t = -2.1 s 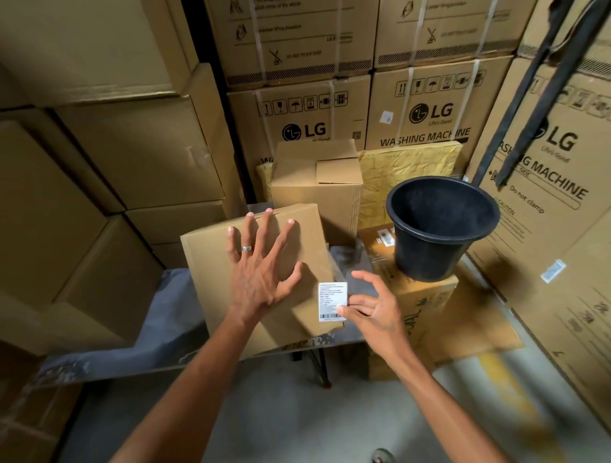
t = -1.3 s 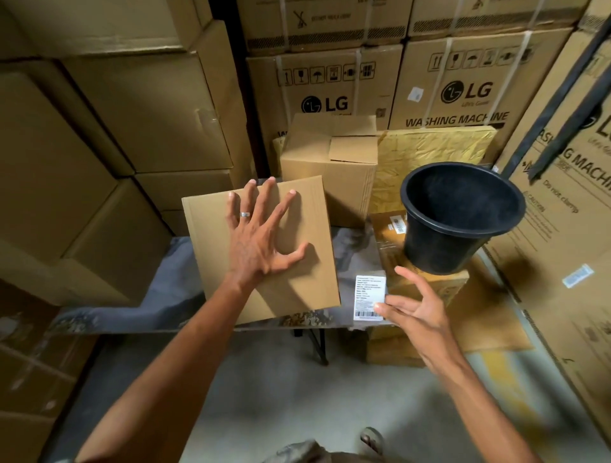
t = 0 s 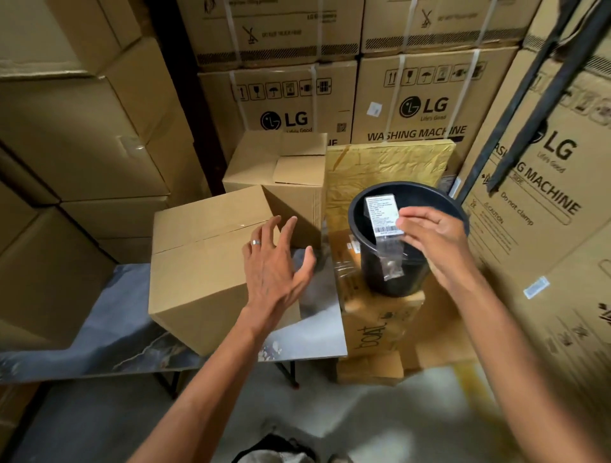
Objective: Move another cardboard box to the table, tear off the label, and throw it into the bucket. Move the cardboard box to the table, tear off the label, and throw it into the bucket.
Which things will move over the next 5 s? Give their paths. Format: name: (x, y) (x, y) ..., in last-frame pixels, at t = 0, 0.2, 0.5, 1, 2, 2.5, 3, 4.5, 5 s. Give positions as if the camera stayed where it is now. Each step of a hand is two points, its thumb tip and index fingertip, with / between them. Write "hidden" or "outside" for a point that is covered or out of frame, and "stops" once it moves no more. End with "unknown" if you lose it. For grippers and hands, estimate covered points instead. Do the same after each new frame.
plain cardboard box: (221, 270) (219, 267) (212, 275) (211, 280) (229, 266) (230, 271) (239, 270) (261, 122) (277, 79)
white barcode label: (384, 216) (392, 193) (382, 224) (384, 235) hidden hidden hidden hidden hidden
left hand: (309, 247)/(292, 218) (301, 222)/(282, 203) (296, 222)/(278, 204) (295, 227)/(281, 214) (227, 265)/(210, 246) (187, 284)/(171, 264) (176, 270)/(166, 266) (136, 121)/(108, 80) (197, 68)/(169, 36)
right hand: (398, 221)/(400, 212) (404, 194)/(409, 188) (390, 224)/(391, 216) (390, 236)/(390, 227) (285, 245)/(288, 245) (256, 281)/(265, 263) (244, 260)/(276, 235) (216, 120)/(297, 77) (272, 68)/(329, 33)

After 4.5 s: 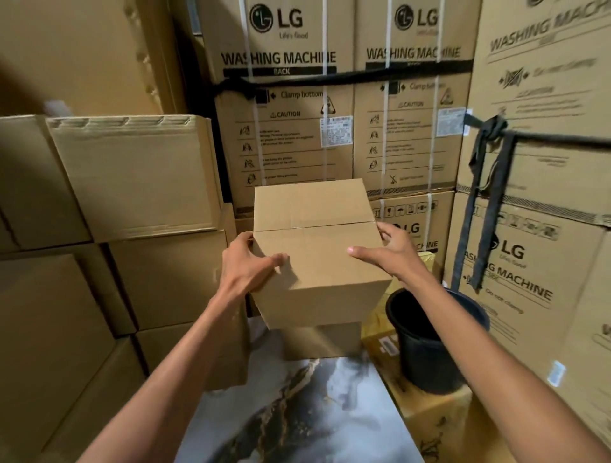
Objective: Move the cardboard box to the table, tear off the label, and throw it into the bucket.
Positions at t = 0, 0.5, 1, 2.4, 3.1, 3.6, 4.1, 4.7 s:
plain cardboard box: (318, 250) (321, 219) (321, 219) (324, 241) stops
taped cardboard box: (48, 348) (48, 348) (48, 348) (48, 348) (48, 348) (48, 348) (48, 348) outside
left hand: (285, 255)/(257, 233) (296, 221)/(273, 205) (296, 197)/(290, 196) (304, 197)/(291, 188) (229, 295)/(227, 284) (52, 385)/(49, 362) (51, 281)/(42, 263) outside
right hand: (347, 251)/(371, 224) (345, 219)/(368, 198) (345, 192)/(360, 196) (331, 195)/(340, 182) (242, 307)/(237, 286) (95, 399)/(97, 368) (93, 310)/(91, 282) outside/(42, 269)

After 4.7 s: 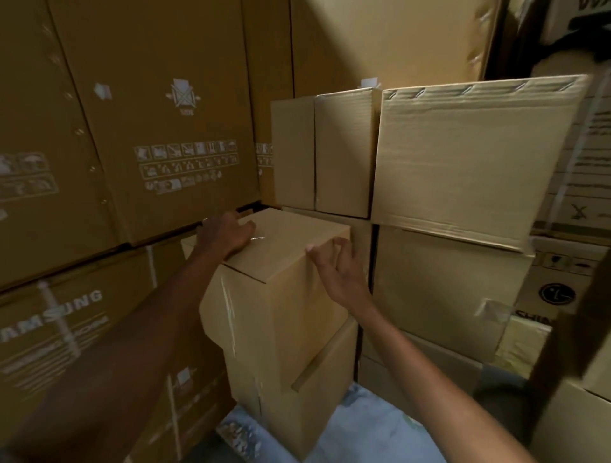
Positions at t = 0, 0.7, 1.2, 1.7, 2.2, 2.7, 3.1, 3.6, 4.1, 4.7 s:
taped cardboard box: (272, 291) (290, 277) (377, 297) (465, 421) outside outside outside outside outside outside
left hand: (254, 221)/(239, 220) (239, 229)/(223, 216) (338, 318)/(288, 263) outside/(418, 431) outside outside outside outside outside outside
right hand: (308, 243)/(333, 237) (293, 258)/(351, 246) (399, 381)/(506, 308) outside outside outside outside outside outside outside

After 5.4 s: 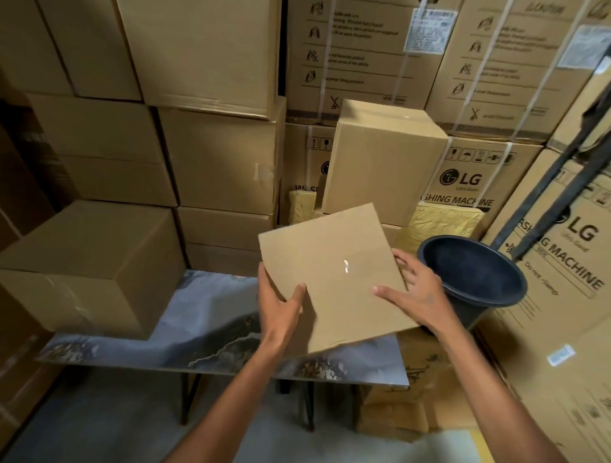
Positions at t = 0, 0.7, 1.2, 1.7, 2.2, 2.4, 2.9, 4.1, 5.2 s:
taped cardboard box: (334, 282) (325, 307) (323, 297) (315, 302) (297, 309) (296, 311) (311, 319) (314, 306) (317, 304)
white barcode label: hidden (353, 303) (353, 303) (353, 303) (353, 303) (353, 303) (353, 303) (380, 286) (378, 281)
left hand: (304, 287)/(266, 262) (302, 350)/(260, 298) (296, 306)/(267, 275) (319, 328)/(297, 300) (317, 341)/(313, 279) (308, 358)/(313, 282) (358, 365)/(323, 292) (353, 286)/(347, 291) (338, 276)/(350, 282)
right hand: (371, 294)/(389, 253) (330, 296)/(368, 249) (338, 313)/(365, 279) (352, 314)/(369, 275) (358, 289)/(356, 269) (361, 280)/(357, 262) (366, 268)/(361, 264) (357, 229)/(350, 224) (367, 309)/(365, 286)

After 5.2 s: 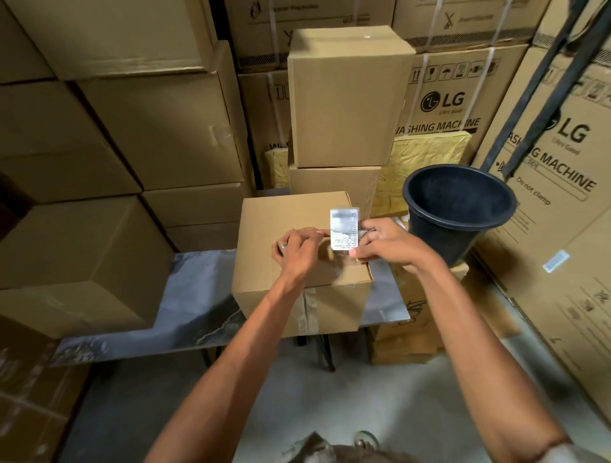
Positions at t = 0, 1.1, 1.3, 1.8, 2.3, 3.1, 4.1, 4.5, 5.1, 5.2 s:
taped cardboard box: (302, 263) (301, 259) (302, 259) (301, 257) (301, 257) (301, 257) (301, 257) (301, 259) (331, 254) (335, 251)
white barcode label: (344, 229) (388, 192) (407, 185) (472, 156) (479, 170) (482, 194) hidden hidden hidden hidden
left hand: (318, 230)/(331, 234) (333, 236)/(335, 239) (335, 236)/(334, 238) (337, 236)/(330, 239) (343, 234)/(331, 237) (347, 236)/(342, 235) (340, 241)/(334, 237) (297, 237)/(279, 223) (317, 238)/(300, 221) (330, 235)/(316, 219)
right hand: (353, 258)/(348, 235) (394, 212)/(385, 207) (407, 201)/(395, 188) (463, 176)/(465, 166) (456, 184)/(458, 188) (460, 203)/(461, 204) (365, 211)/(361, 209) (335, 240)/(336, 231) (359, 236)/(373, 218) (363, 231)/(375, 215)

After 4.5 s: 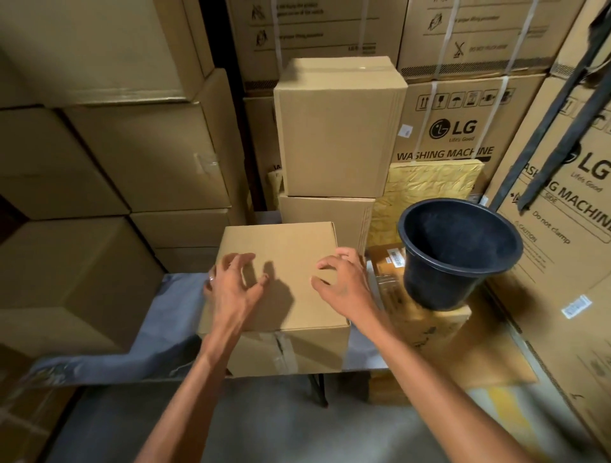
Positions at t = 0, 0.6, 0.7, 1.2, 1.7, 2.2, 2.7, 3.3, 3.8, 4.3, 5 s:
taped cardboard box: (277, 298) (313, 292) (317, 289) (333, 271) (333, 262) (339, 260) stops
left hand: (270, 276)/(254, 259) (293, 278)/(279, 256) (305, 276)/(296, 255) (328, 256)/(317, 246) (328, 235)/(314, 221) (319, 122)/(277, 91) (313, 138)/(268, 91) (317, 156)/(295, 95) (281, 231)/(267, 200) (108, 288)/(84, 269) outside
right hand: (313, 280)/(316, 269) (339, 277)/(357, 257) (343, 273)/(360, 254) (351, 253)/(355, 249) (359, 221)/(358, 222) (368, 107)/(406, 102) (346, 121)/(399, 100) (351, 135)/(369, 86) (290, 215)/(297, 183) (133, 275)/(133, 242) (33, 343)/(26, 297)

